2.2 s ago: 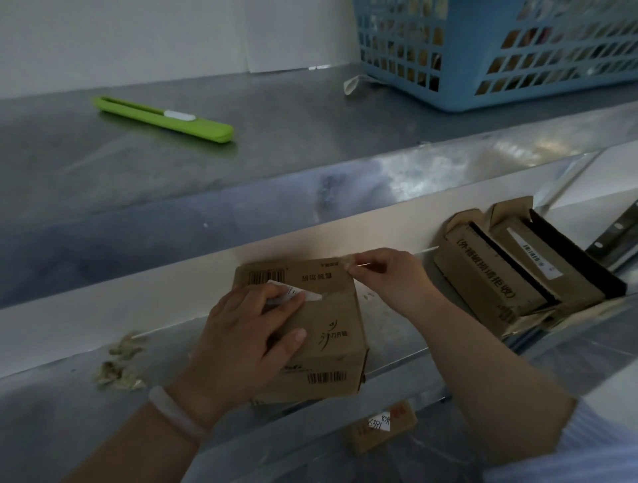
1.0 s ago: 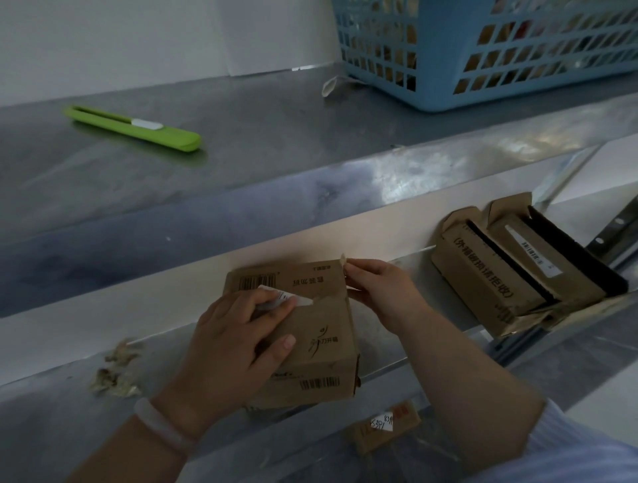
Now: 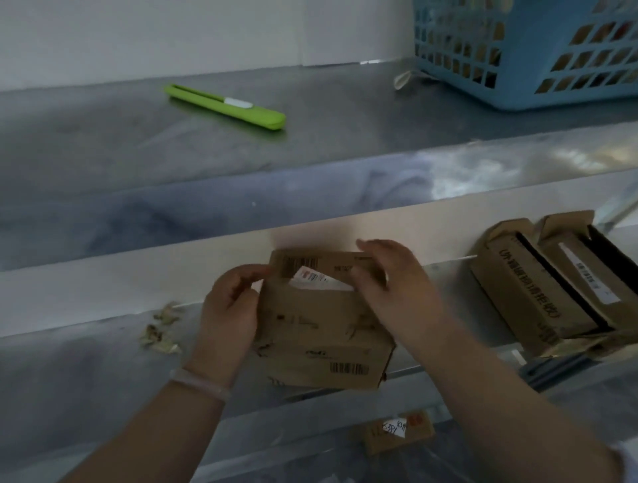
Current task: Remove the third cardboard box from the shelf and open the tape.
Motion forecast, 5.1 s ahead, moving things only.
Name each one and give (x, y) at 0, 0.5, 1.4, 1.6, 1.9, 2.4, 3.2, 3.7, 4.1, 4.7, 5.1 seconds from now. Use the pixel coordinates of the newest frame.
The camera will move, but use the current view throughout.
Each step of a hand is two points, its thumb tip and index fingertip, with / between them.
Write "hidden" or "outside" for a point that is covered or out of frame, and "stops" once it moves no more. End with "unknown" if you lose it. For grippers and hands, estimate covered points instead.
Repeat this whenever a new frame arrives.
brown cardboard box with barcodes and torn white label: (325, 319) (321, 317) (322, 316) (322, 316) (321, 316) (321, 316) (321, 317) (319, 318) (317, 318) stops
small crumpled tape scrap: (410, 287) (421, 300) stops
left hand: (251, 286)/(270, 268) (262, 340)/(261, 337) (252, 342)/(254, 357) (246, 332)/(252, 344) (251, 317)/(243, 321) (244, 302)/(244, 308) (260, 306)/(264, 304) (245, 292)/(254, 281) (261, 308)/(269, 290) (243, 285)/(242, 287) (237, 273)/(244, 266)
right hand: (354, 264)/(357, 241) (316, 306)/(300, 287) (315, 308)/(305, 286) (315, 307)/(305, 286) (315, 306)/(305, 286) (316, 308)/(306, 288) (315, 309)/(304, 289) (314, 312)/(300, 291) (305, 301)/(301, 271) (303, 302)/(294, 271) (303, 302)/(293, 272)

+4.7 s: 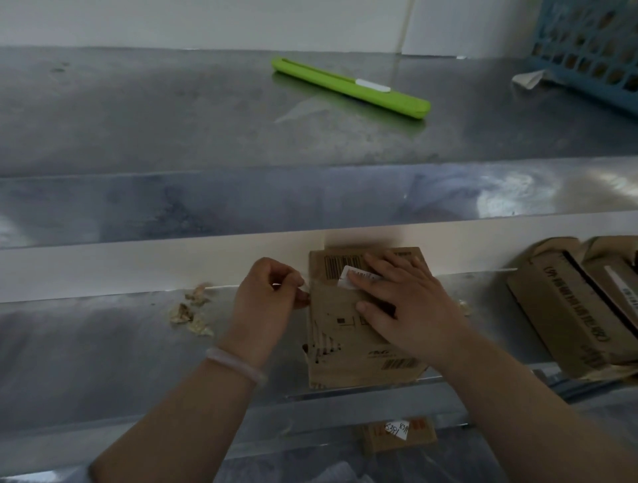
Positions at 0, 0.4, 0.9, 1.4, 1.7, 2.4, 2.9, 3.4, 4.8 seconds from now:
twisted brown tape strip: hidden hidden hidden hidden hidden hidden (316, 281) (296, 253) (293, 255)
left hand: (292, 276)/(291, 277) (289, 262)/(296, 256) (295, 264)/(294, 262) (317, 276)/(326, 273) (321, 273)/(320, 258) (292, 265)/(293, 263) (316, 282)/(311, 265) (286, 251)/(285, 259) (292, 262)/(293, 259)

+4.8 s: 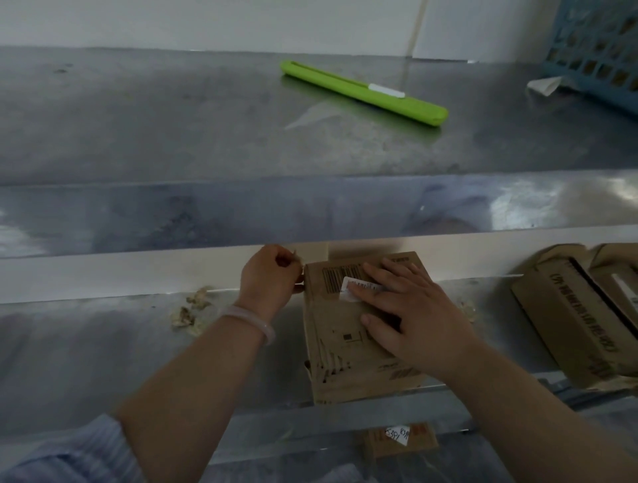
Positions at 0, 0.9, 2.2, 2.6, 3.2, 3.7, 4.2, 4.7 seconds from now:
brown cardboard box with barcodes and torn white label: (365, 327) (363, 332) (376, 331) (372, 331) (400, 322) (440, 338) (410, 345) (397, 347)
twisted brown tape strip: (297, 259) hidden (251, 316) stops
left hand: (296, 266)/(296, 263) (303, 277)/(302, 280) (337, 307)/(333, 280) (316, 296)/(306, 270) (363, 313)/(315, 269) (402, 323)/(372, 275) (357, 340)/(329, 305) (346, 370)/(326, 319)
right hand: (365, 314)/(347, 282) (366, 322)/(346, 290) (416, 296)/(426, 264) (431, 322)/(433, 284) (465, 345)/(459, 289) (425, 408)/(406, 333) (417, 401)/(387, 326) (399, 405)/(374, 335)

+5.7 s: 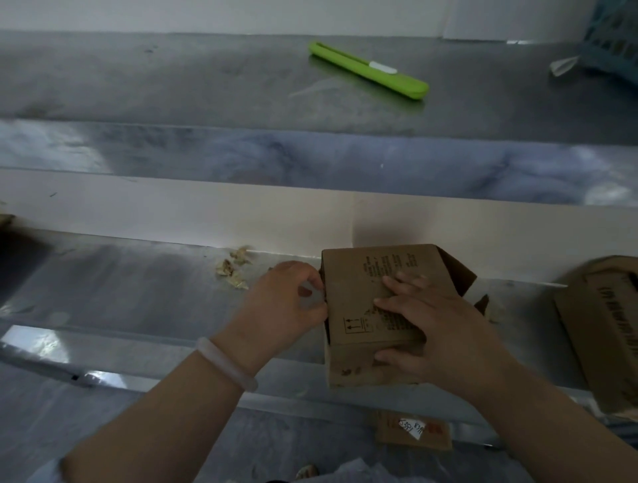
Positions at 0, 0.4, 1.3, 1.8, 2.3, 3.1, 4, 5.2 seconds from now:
brown cardboard box with barcodes and torn white label: (389, 315) (388, 316) (410, 296) (412, 306) (404, 310) (399, 292) (410, 299) (414, 311)
left hand: (328, 305)/(324, 290) (328, 300)/(326, 290) (354, 287)/(346, 247) (380, 309)/(351, 240) (388, 293)/(355, 242) (452, 343)/(439, 276) (469, 315)/(451, 257) (447, 299)/(429, 260)
right hand: (378, 356)/(376, 302) (377, 355)/(376, 302) (494, 290)/(468, 283) (435, 309)/(443, 275) (463, 316)/(459, 270) (462, 287)/(467, 256) (470, 309)/(474, 287) (460, 303)/(460, 278)

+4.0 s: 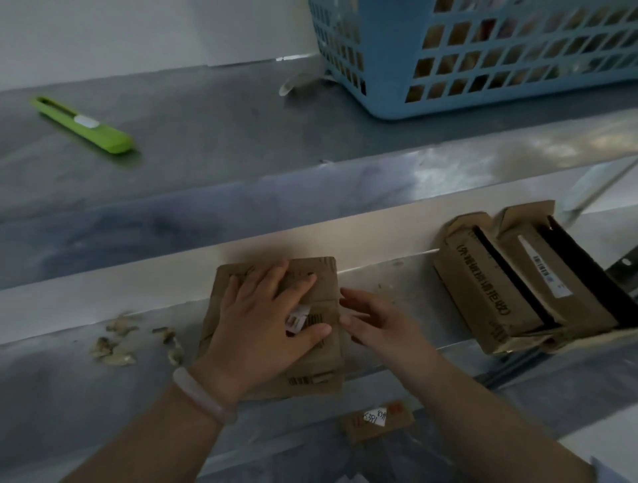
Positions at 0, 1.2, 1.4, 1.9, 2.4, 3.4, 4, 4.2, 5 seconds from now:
brown cardboard box with barcodes and torn white label: (276, 327) (289, 335) (286, 334) (282, 340) (281, 338) (334, 309) (329, 326) stops
left hand: (328, 327)/(313, 268) (311, 314)/(296, 277) (282, 304)/(265, 273) (233, 346)/(225, 296) (227, 335)/(217, 312) (284, 308)/(266, 279) (264, 337)/(253, 311) (262, 340)/(253, 318) (260, 335)/(255, 329)
right hand: (339, 315)/(340, 291) (331, 310)/(331, 283) (334, 310)/(331, 284) (338, 307)/(329, 282) (334, 305)/(329, 279) (323, 354)/(299, 290) (325, 376)/(293, 328) (323, 373)/(295, 326) (322, 370)/(295, 325)

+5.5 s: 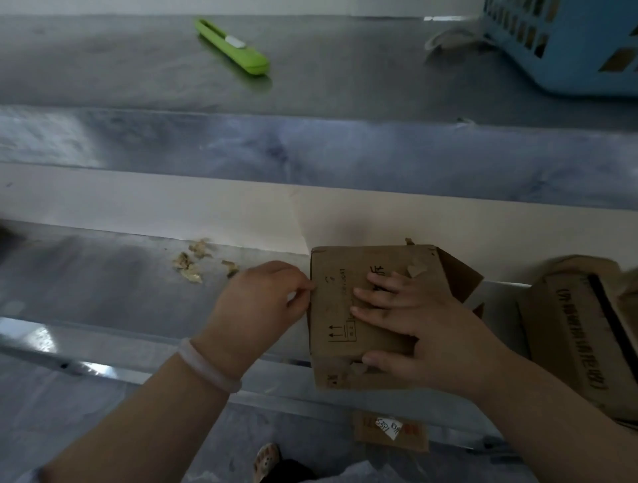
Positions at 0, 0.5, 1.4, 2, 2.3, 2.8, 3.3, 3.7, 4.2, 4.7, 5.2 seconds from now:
brown cardboard box with barcodes and torn white label: (380, 316) (380, 315) (383, 313) (380, 313) (384, 315) (388, 289) (401, 308) (392, 293) (422, 297) (430, 301) (396, 312)
left hand: (310, 289)/(311, 290) (322, 296)/(321, 292) (336, 279)/(332, 282) (333, 278)/(330, 283) (324, 276)/(309, 250) (329, 265)/(317, 243) (366, 296)/(327, 223) (393, 269)/(364, 203) (464, 319)/(450, 234) (479, 331)/(478, 245) (458, 326)/(455, 249)
right hand: (362, 353)/(350, 304) (363, 352)/(348, 303) (365, 335)/(349, 292) (368, 319)/(361, 280) (360, 370)/(351, 280) (419, 324)/(426, 249) (467, 300)/(464, 271) (459, 292)/(456, 255) (475, 272)/(472, 243) (500, 293)/(494, 247) (472, 314)/(461, 292)

